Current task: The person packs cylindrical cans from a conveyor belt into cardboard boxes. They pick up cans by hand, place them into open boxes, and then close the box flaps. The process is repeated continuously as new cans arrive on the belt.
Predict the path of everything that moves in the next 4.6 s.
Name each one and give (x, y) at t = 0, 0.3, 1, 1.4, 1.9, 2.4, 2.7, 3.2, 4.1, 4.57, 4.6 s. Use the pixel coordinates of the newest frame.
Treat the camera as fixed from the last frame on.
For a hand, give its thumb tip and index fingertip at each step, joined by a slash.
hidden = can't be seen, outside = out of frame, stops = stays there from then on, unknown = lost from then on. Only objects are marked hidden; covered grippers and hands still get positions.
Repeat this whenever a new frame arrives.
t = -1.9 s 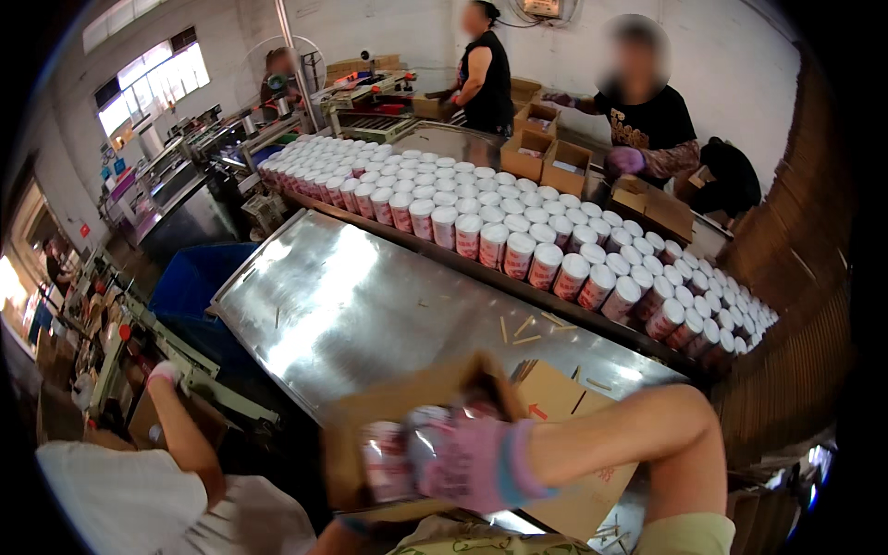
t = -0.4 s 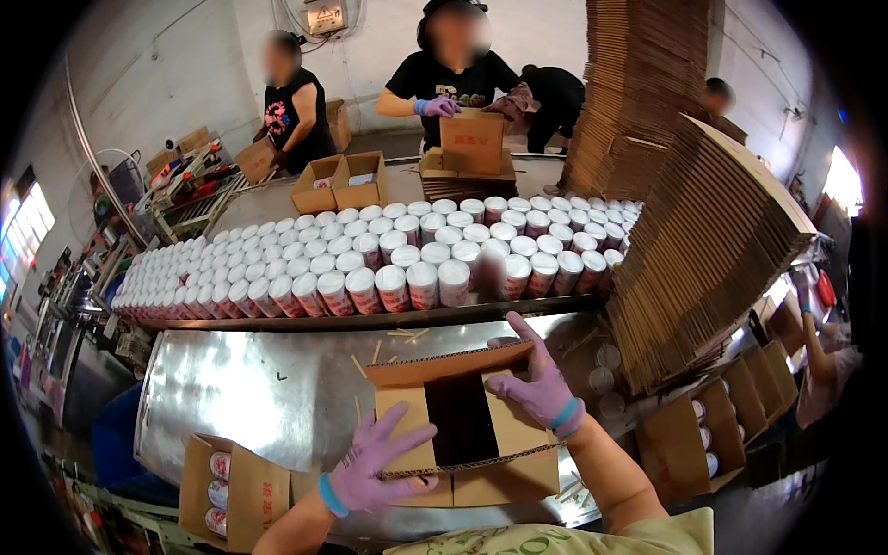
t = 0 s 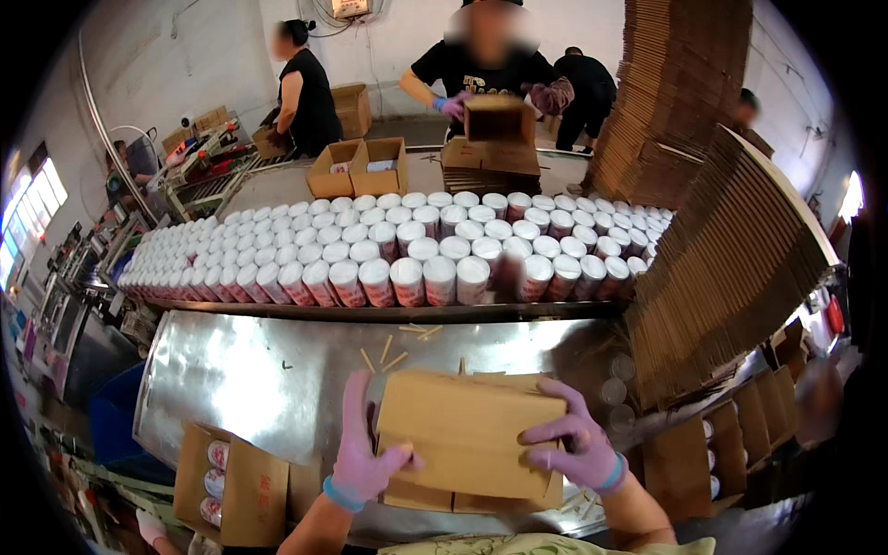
brown cardboard box: (469, 433) (463, 449) (470, 436) (470, 436) (470, 436) (470, 436) (470, 436) (493, 489) (234, 515) (226, 505) (226, 505)
bunch of white-lidded cans: hidden (435, 279) (445, 300) hidden hidden hidden hidden hidden hidden hidden hidden
bunch of white-lidded cans: hidden hidden (458, 250) (458, 250) (482, 285) (482, 278) (486, 305) (393, 389) (225, 515) (221, 528) (221, 528)
left hand: (407, 445)/(365, 375) (379, 463)/(360, 433) (423, 316)/(438, 281) (453, 413)/(455, 417) (465, 309)/(477, 266) (471, 300)/(475, 248) (469, 319)/(479, 269) (433, 435)/(430, 431) outside/(405, 554) (443, 524)/(447, 506) (440, 521)/(441, 503)
right hand: (535, 456)/(527, 436) (530, 496)/(504, 488) (465, 303)/(445, 276) (472, 408)/(452, 410) (497, 302)/(485, 260) (497, 296)/(483, 253) (511, 311)/(483, 282) (505, 465)/(507, 477) outside/(261, 523) (598, 483)/(591, 475) (608, 476)/(596, 475)

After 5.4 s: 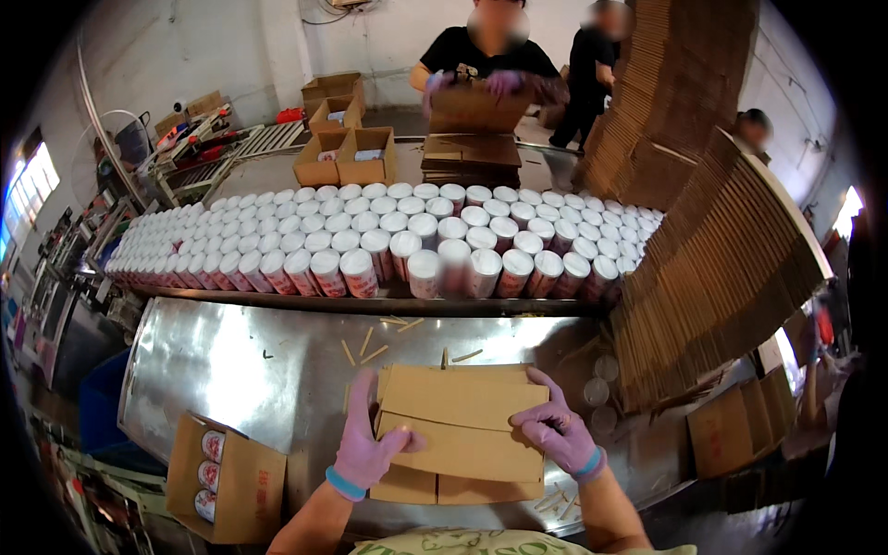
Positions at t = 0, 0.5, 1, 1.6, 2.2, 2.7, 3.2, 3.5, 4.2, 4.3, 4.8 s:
brown cardboard box: (462, 423) (452, 399) (452, 399) (452, 399) (452, 399) (469, 495) (323, 542) (234, 529) (218, 504) stops
brown cardboard box: hidden hidden hidden hidden hidden hidden (458, 497) (458, 497) (466, 515) (467, 500) (468, 503)
white-lidded can: (425, 273) (425, 273) (417, 299) hidden hidden hidden hidden hidden hidden hidden hidden
bunch of white-lidded cans: (499, 273) (499, 273) (492, 294) hidden hidden hidden hidden hidden hidden hidden hidden
bunch of white-lidded cans: hidden hidden hidden (432, 254) (435, 309) (356, 449) outside (199, 532) stops
left hand: (411, 434)/(374, 374) (367, 402)/(357, 384) (428, 316)/(430, 273) (428, 297)/(425, 249) (427, 362)/(425, 321) (395, 501)/(391, 521) outside outside (393, 535)/(396, 522) (374, 522)/(381, 514) (406, 543)/(408, 504)
right hand: (533, 427)/(517, 424) (514, 388)/(491, 353) (484, 311)/(478, 268) (451, 302)/(441, 245) (456, 363)/(446, 303) (518, 491)/(512, 487) outside (224, 533)/(211, 528) (491, 464)/(491, 431) (560, 484)/(546, 459) (507, 459)/(544, 383)

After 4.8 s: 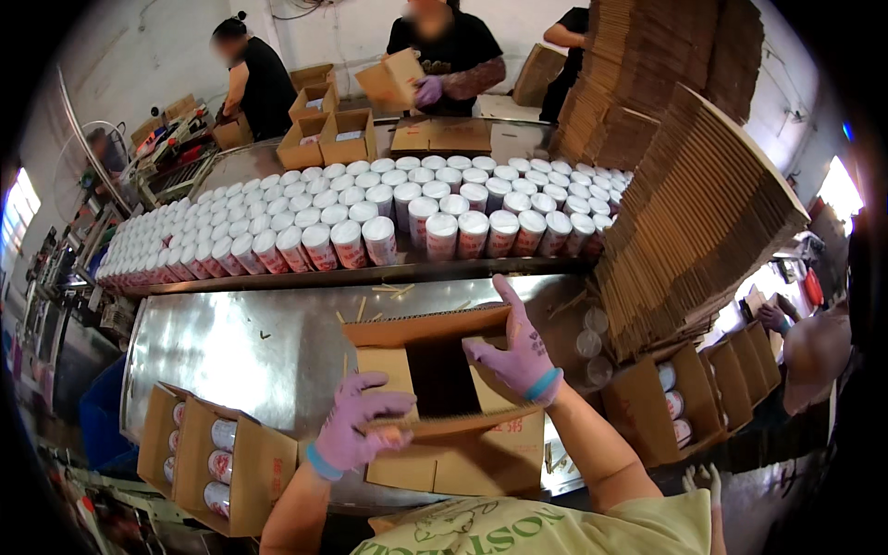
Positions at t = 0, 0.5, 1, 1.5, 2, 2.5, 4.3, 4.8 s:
brown cardboard box: (444, 382) (452, 411) (453, 364) (453, 364) (453, 364) (453, 364) (442, 434) (243, 463)
bunch of white-lidded cans: hidden (468, 231) (468, 231) (463, 242) (468, 341) hidden hidden hidden
bunch of white-lidded cans: hidden hidden hidden hidden (341, 241) (404, 247) (440, 449) (233, 474)
left hand: (401, 432)/(399, 397) (392, 417)/(356, 358) (375, 387)/(373, 366) (445, 275)/(446, 237) (439, 333)/(426, 345) (397, 267)/(397, 228) (411, 492)/(403, 469) (262, 512)/(260, 502)
right hand: (470, 348)/(492, 292) (519, 426)/(503, 405) (512, 331)/(507, 297) (476, 267)/(467, 217) (449, 331)/(432, 334) (414, 257)/(407, 222) (457, 491)/(445, 482) (256, 476)/(229, 471)

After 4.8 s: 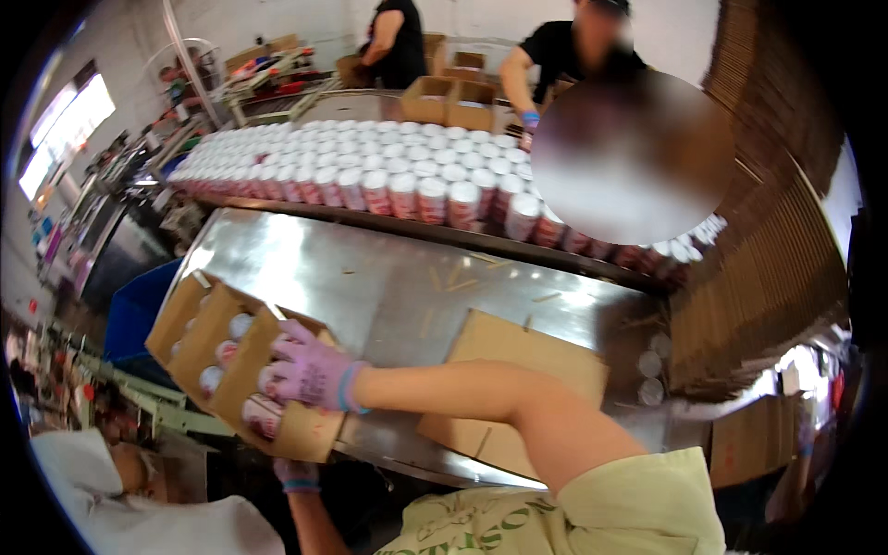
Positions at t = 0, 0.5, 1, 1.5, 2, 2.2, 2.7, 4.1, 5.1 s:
brown cardboard box: (284, 388) (227, 325) stops
brown cardboard box: (516, 388) (528, 377) (551, 335) (529, 335) (508, 353) (511, 319) (511, 319) (509, 357) (295, 393)
bunch of white-lidded cans: (271, 395) (257, 377) (245, 357) (233, 337) stops
bunch of white-lidded cans: hidden hidden hidden (528, 214) (528, 214) (528, 214) (526, 233) hidden hidden
left hand: (282, 442)/(283, 431) (440, 419)/(460, 394) (441, 296)/(455, 290) (489, 338)/(473, 297) (442, 373)/(445, 343) (476, 261)/(476, 237) (506, 238)/(527, 211) (526, 330)/(507, 336) (303, 437)/(298, 421)
right hand: (303, 403)/(276, 390) (531, 437)/(538, 407) (636, 334)/(606, 314) (578, 338)/(573, 326) (551, 406)/(534, 387) (545, 270)/(546, 231) (543, 234)/(534, 209) (531, 343)/(516, 348) (309, 377)/(307, 379)

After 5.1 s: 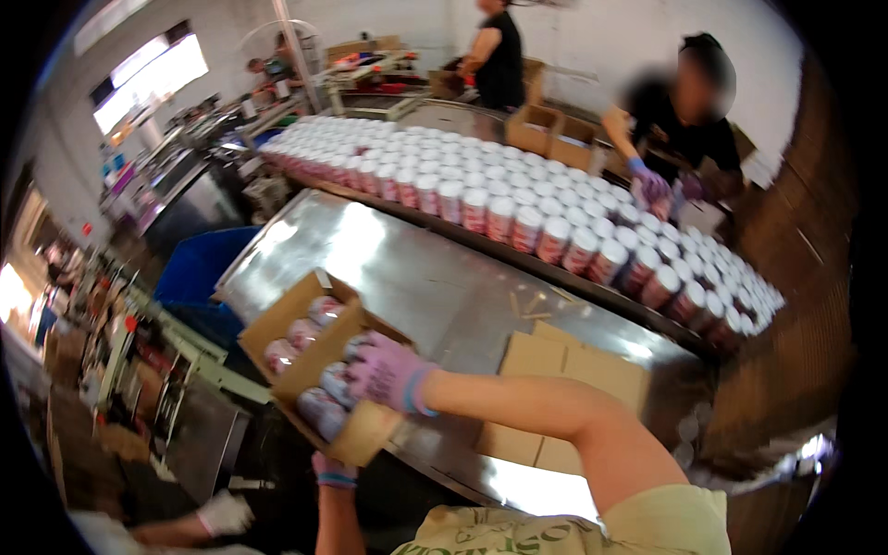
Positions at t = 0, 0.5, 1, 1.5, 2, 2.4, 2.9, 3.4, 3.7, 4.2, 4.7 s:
brown cardboard box: (344, 395) (321, 364) stops
brown cardboard box: (566, 400) (568, 404) (568, 390) (571, 373) (583, 394) stops
bunch of white-lidded cans: (340, 384) (324, 365) stops
bunch of white-lidded cans: hidden hidden hidden hidden hidden (620, 257) (619, 272) (603, 337) hidden hidden hidden
bunch of white-lidded cans: hidden hidden hidden hidden hidden hidden hidden hidden hidden (604, 263) (578, 323)
left hand: (337, 437)/(336, 419) (505, 478)/(526, 437) (558, 402)/(549, 399) (567, 398)/(579, 370) (542, 424)/(534, 370) (548, 337)/(549, 307) (595, 290)/(611, 260) (586, 353)/(585, 335) (583, 357)/(574, 366) (582, 280)/(591, 244) (611, 392)/(586, 398)
right hand: (365, 386)/(363, 387) (571, 450)/(597, 417) (667, 436)/(674, 404) (650, 353)/(666, 316) (621, 453)/(624, 427) (634, 358)/(634, 325) (626, 285)/(620, 258) (604, 358)/(600, 330) (592, 365)/(578, 366) (606, 286)/(602, 255) (609, 393)/(591, 400)

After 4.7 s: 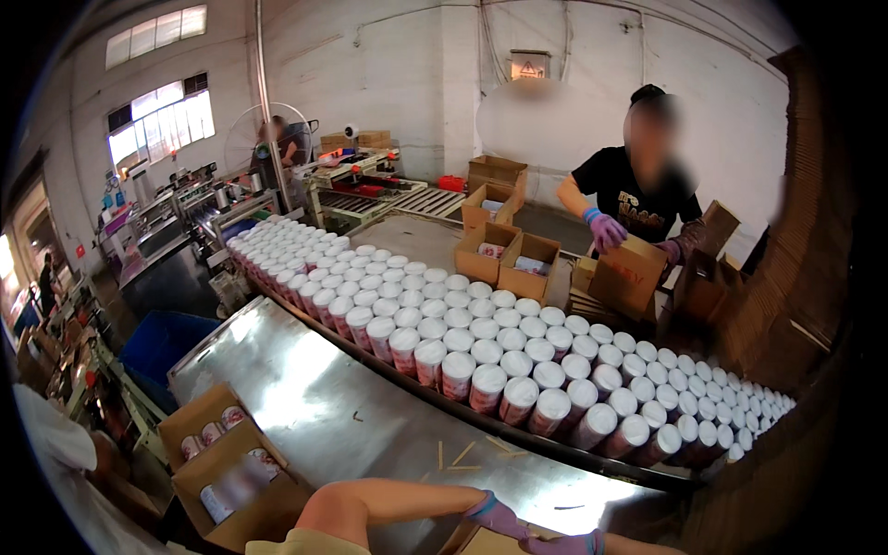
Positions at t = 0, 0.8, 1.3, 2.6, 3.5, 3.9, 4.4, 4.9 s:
brown cardboard box: (499, 541) outside (267, 527) stops
bunch of white-lidded cans: (500, 475) outside (264, 532) stops
bunch of white-lidded cans: hidden hidden hidden hidden hidden (585, 434) (555, 522) hidden
left hand: (532, 541)/(511, 540) outside (284, 537)/(264, 502) outside (523, 486)/(535, 456) (565, 436)/(584, 410) (538, 536)/(561, 496) (577, 493)/(580, 460)
right hand: (528, 543)/(515, 543) outside outside outside/(591, 536) (573, 507)/(591, 463) (589, 458)/(596, 411) (562, 544)/(564, 504) (575, 510)/(586, 474)

